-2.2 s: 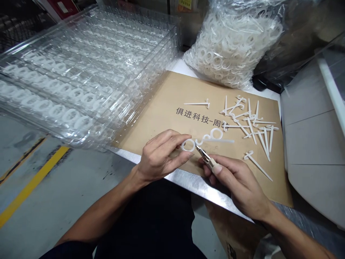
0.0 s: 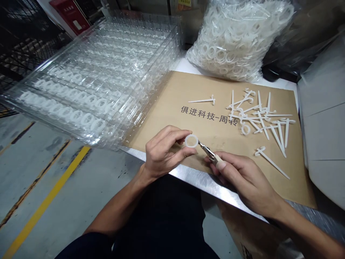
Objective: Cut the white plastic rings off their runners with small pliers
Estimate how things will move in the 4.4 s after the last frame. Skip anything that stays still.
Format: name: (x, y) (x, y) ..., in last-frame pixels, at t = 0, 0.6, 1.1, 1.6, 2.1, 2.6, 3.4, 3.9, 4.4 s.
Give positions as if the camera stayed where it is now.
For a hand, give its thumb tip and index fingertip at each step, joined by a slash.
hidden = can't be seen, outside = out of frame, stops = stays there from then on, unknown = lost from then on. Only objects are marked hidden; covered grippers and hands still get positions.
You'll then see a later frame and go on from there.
small pliers: (212, 156) (213, 157) (213, 157) (212, 156) (216, 156) (212, 158) (204, 175) (206, 173) (206, 174)
white plastic ring: (191, 141) (191, 141) (191, 141) (189, 140) (118, 143) hidden hidden hidden hidden
white plastic runner with ring: (243, 125) (243, 125) (243, 125) (243, 125) (243, 125) (243, 125) (244, 119) (185, 118) (179, 112)
left hand: (199, 150)/(193, 135) (200, 152)/(191, 136) (200, 151)/(191, 137) (200, 149)/(192, 135) (119, 148)/(121, 121) (81, 76)/(82, 75) (243, 134)/(245, 128) (189, 125)/(190, 119) (183, 119)/(183, 117)
right hand: (215, 159)/(216, 176) (215, 159)/(218, 176) (214, 159)/(215, 175) (215, 161)/(211, 173) (216, 162)/(214, 172) (213, 161)/(209, 172) (209, 187)/(201, 180) (210, 182)/(203, 183) (210, 182)/(202, 182)

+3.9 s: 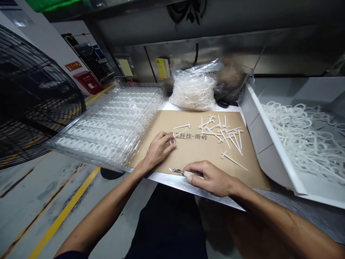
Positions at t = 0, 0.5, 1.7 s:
small pliers: (185, 173) (185, 174) (191, 157)
white plastic runner with ring: (172, 140) (168, 137) (180, 146)
right hand: (187, 178)/(185, 182) (187, 178)/(184, 181) (192, 159)/(194, 169)

